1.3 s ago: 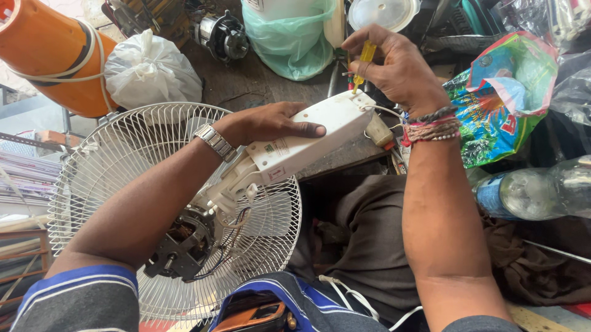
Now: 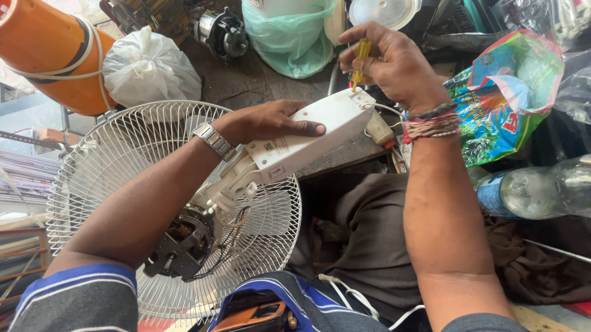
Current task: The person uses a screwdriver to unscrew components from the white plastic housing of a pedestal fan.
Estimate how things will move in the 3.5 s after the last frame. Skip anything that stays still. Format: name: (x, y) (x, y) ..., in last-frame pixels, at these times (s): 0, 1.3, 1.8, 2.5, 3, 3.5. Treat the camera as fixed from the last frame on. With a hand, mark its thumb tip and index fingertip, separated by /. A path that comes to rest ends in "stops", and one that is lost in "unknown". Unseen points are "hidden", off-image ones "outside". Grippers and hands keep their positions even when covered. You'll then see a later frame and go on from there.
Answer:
right hand: (350, 61)/(341, 41) (350, 62)/(347, 39) (340, 65)/(353, 36) (346, 61)/(356, 36) (346, 55)/(344, 28) (344, 61)/(346, 34)

